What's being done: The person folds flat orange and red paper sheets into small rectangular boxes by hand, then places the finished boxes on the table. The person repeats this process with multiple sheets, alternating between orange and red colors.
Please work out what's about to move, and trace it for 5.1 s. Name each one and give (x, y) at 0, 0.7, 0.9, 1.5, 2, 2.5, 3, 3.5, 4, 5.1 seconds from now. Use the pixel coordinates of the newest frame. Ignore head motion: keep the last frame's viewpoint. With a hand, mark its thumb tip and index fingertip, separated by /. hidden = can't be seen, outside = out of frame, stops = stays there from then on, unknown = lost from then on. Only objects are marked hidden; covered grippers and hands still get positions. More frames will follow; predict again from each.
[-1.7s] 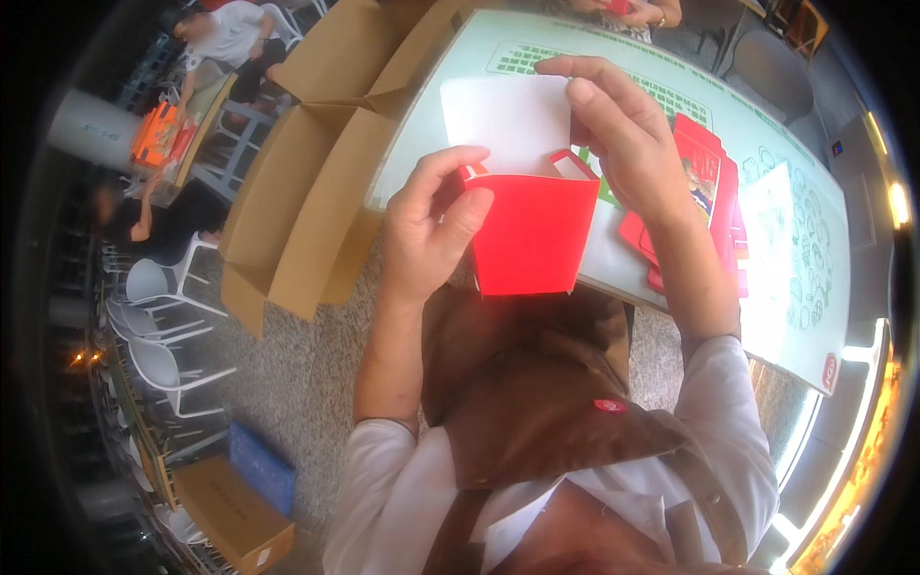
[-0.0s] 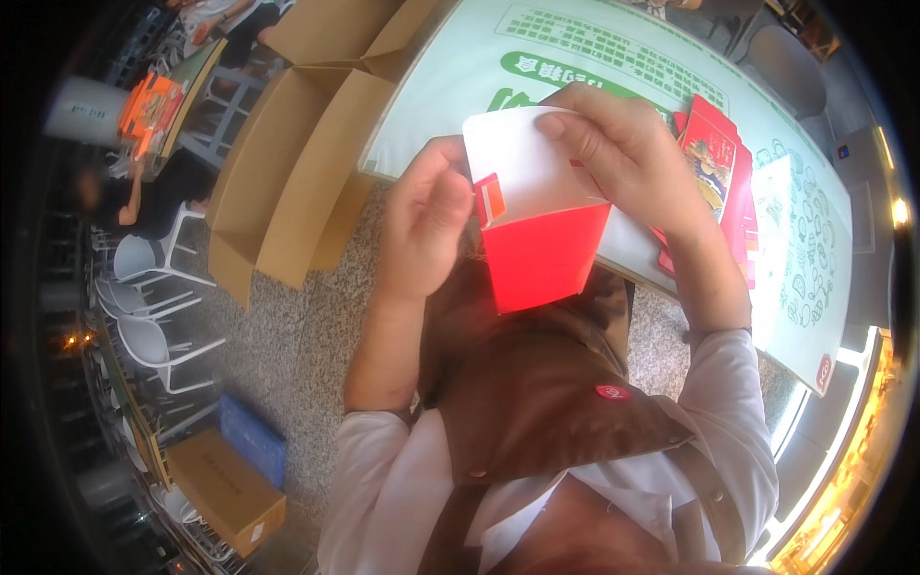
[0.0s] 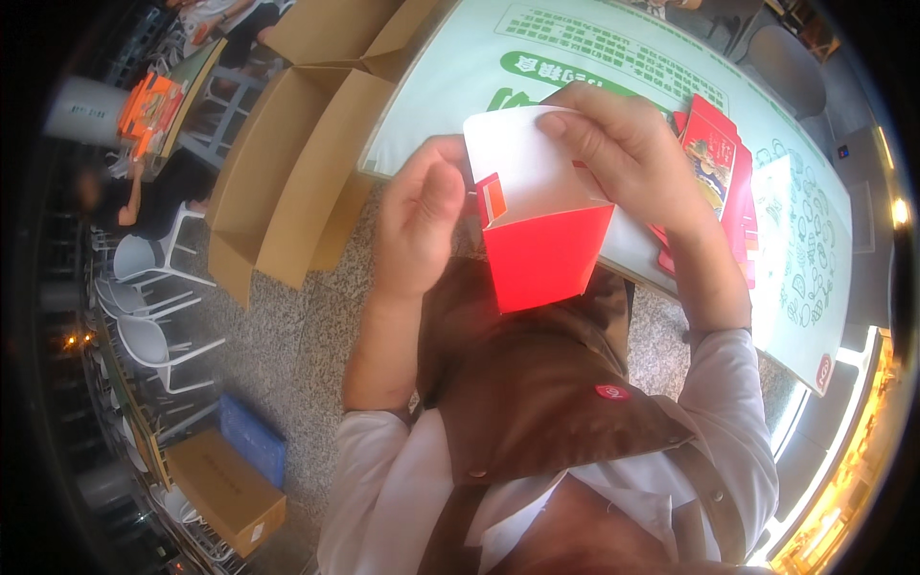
red paper box: (539, 230) (527, 271) (523, 257) (519, 250) (500, 261) (486, 294) (468, 290) (481, 282) (479, 280) (472, 280)
left hand: (472, 163)/(486, 141) (466, 155)/(486, 136) (463, 159)/(486, 141) (464, 153)/(470, 127) (454, 238)/(458, 191) (457, 259)/(428, 199) (416, 263)/(396, 217) (445, 255)/(425, 206) (453, 253)/(427, 204) (441, 256)/(416, 218)
right hand: (553, 127)/(545, 128) (555, 129)/(539, 134) (544, 132)/(538, 148) (534, 145)/(533, 149) (530, 181)/(517, 157) (521, 237)/(492, 215) (491, 245)/(472, 231) (503, 227)/(485, 219) (515, 219)/(494, 211) (522, 202)/(513, 203)

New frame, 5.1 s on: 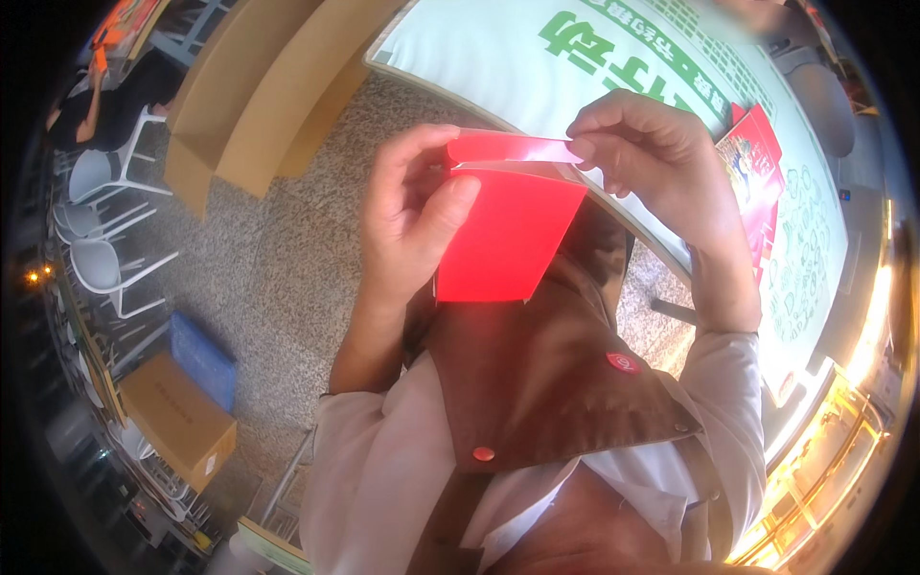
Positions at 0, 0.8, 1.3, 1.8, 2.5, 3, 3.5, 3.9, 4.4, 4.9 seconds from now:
red paper box: (509, 224) (501, 225) (495, 226) (492, 233) (511, 242) (524, 243) (514, 239) (516, 240) (500, 241) (491, 214)
left hand: (472, 185)/(449, 129) (468, 179)/(455, 139) (454, 168)/(447, 138) (452, 172)/(454, 141) (483, 191)/(485, 159) (506, 209)/(469, 149) (503, 209)/(469, 155) (509, 206)/(473, 155) (496, 192)/(465, 142) (437, 166)/(429, 125)
right hand: (592, 146)/(579, 143) (587, 163)/(572, 151) (573, 171)/(561, 159) (575, 183)/(564, 175) (565, 199)/(567, 175) (541, 190)/(504, 159) (542, 184)/(505, 159) (526, 183)/(506, 161) (516, 208)/(499, 150) (519, 183)/(514, 130)

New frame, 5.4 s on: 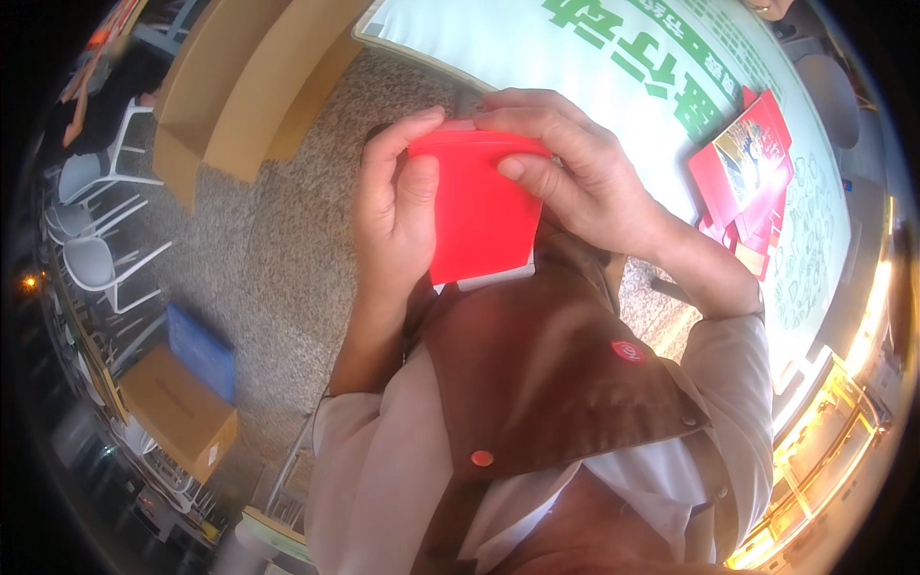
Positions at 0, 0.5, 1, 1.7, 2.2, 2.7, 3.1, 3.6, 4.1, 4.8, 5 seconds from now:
red paper box: (482, 206) (484, 189) (465, 167) hidden hidden hidden hidden hidden hidden hidden hidden
red paper box: (740, 157) (740, 157) (740, 157) (740, 157) (741, 155) (761, 113) (709, 96) (648, 146) (510, 249) (575, 289) (607, 307)
left hand: (428, 157)/(434, 123) (419, 142)/(423, 121) (426, 162)/(423, 129) (360, 81)/(343, 61) (693, 147)/(683, 128) (672, 122)/(675, 121) (619, 95)/(609, 38) (580, 196)/(579, 84) (539, 228)/(556, 174) (547, 209)/(559, 185) (561, 332)/(571, 179)
right hand: (514, 165)/(492, 124) (511, 160)/(501, 104) (519, 120)/(515, 74) (545, 212)/(538, 173) (757, 199)/(763, 195) (788, 212)/(782, 190) (736, 232)/(713, 183) (686, 318)/(656, 116) (499, 344)/(562, 224) (596, 345)/(619, 272) (616, 335)/(641, 273)

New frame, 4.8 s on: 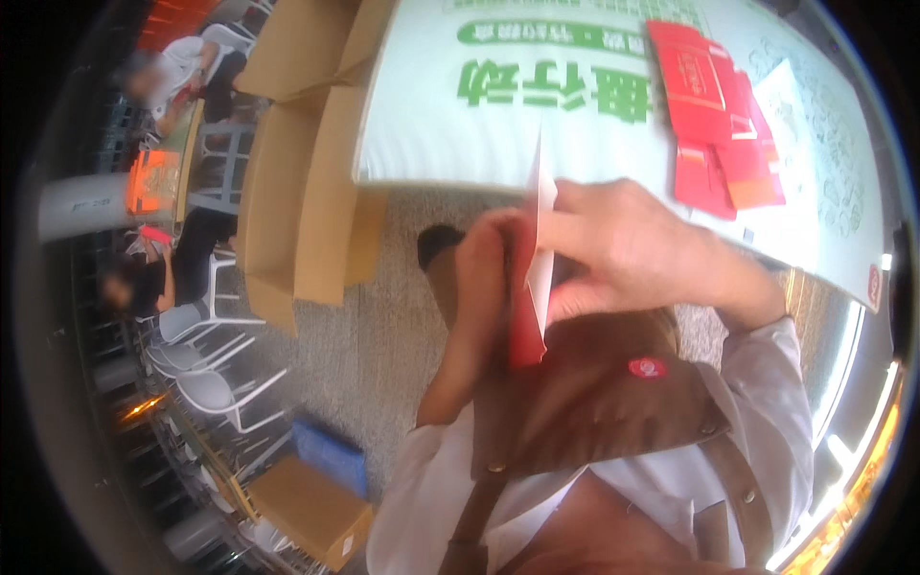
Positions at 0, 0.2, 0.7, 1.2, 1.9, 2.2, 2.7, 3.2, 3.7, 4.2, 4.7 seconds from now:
red paper box: (530, 273) (532, 270) (520, 245) (480, 223) (410, 158) (406, 143) (370, 111) (373, 144) (404, 147) (431, 132) (436, 159)
left hand: (514, 229)/(524, 208) (515, 304)/(510, 199) (511, 352)/(496, 208) (523, 320)/(471, 224) (455, 215)/(403, 172) (432, 180)/(397, 150) (416, 184)/(391, 156) (383, 187)/(351, 162) (395, 177)/(345, 150) (404, 171)/(335, 126) (418, 177)/(346, 143)
right hand: (553, 307)/(530, 242) (563, 292)/(550, 234) (553, 288)/(558, 222) (521, 256)/(527, 201) (472, 144)/(431, 38) (463, 148)/(434, 102) (463, 124)/(443, 112) (461, 135)/(442, 119) (457, 116)/(442, 93) (475, 91)/(445, 12) (478, 108)/(444, 42)

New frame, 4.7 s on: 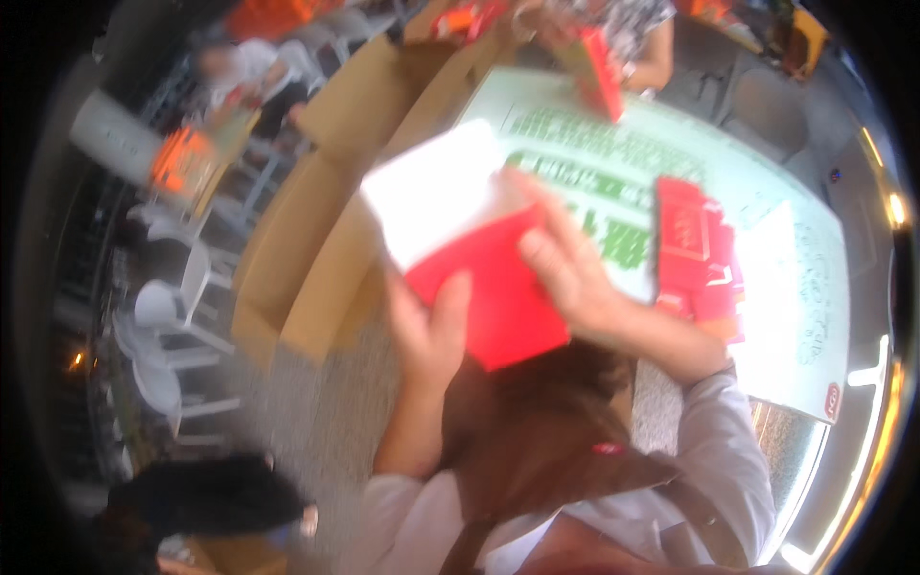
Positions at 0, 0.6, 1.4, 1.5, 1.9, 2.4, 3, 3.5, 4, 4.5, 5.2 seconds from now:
red paper box: (482, 266) (485, 307) (473, 262) (479, 260) (481, 246) (485, 273) (499, 289) (488, 295) (493, 292) (487, 282) (465, 323)
left hand: (460, 275)/(408, 226) (436, 291)/(402, 242) (445, 248)/(401, 193) (450, 247)/(415, 199) (440, 232)/(417, 203) (442, 250)/(431, 259) (431, 218)/(415, 182) (438, 223)/(452, 215) (445, 211)/(454, 209) (457, 279)/(449, 237) (446, 319)/(429, 277)
right hand: (525, 238)/(513, 177) (506, 250)/(487, 236) (507, 179)/(491, 180) (513, 181)/(499, 185) (498, 201)/(504, 190) (494, 224)/(520, 222) (518, 187)/(513, 177) (499, 200)/(496, 205) (500, 205)/(503, 210) (508, 180)/(502, 183) (493, 249)/(476, 246)

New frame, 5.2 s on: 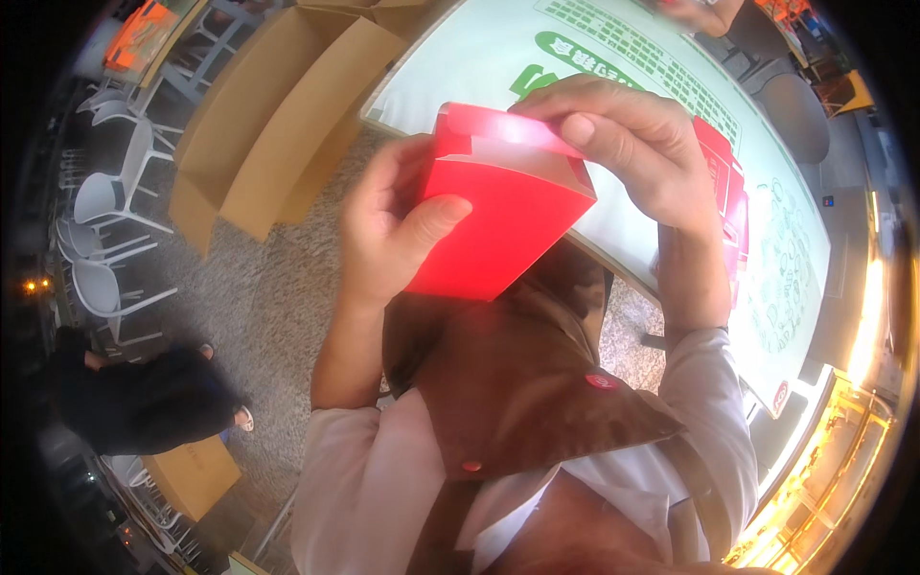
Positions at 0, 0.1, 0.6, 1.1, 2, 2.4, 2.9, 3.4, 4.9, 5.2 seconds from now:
red paper box: (496, 213) (497, 210) (500, 200) (499, 203) (502, 196) (491, 188) (474, 179) (467, 163) (493, 174) (278, 114)
left hand: (469, 202)/(444, 142) (469, 199)/(444, 139) (474, 187)/(445, 129) (474, 187)/(446, 133) (485, 200)/(447, 126) (481, 189)/(434, 98) (416, 141)/(387, 77) (402, 162)/(358, 95) (471, 193)/(434, 135) (240, 134)/(277, 122)
right hand: (567, 127)/(538, 115) (564, 134)/(535, 122) (569, 125)/(536, 113) (563, 128)/(534, 116) (567, 124)/(537, 113) (533, 155)/(511, 111) (543, 126)/(530, 73) (560, 109)/(561, 53) (506, 112)/(512, 71) (485, 124)/(489, 101)

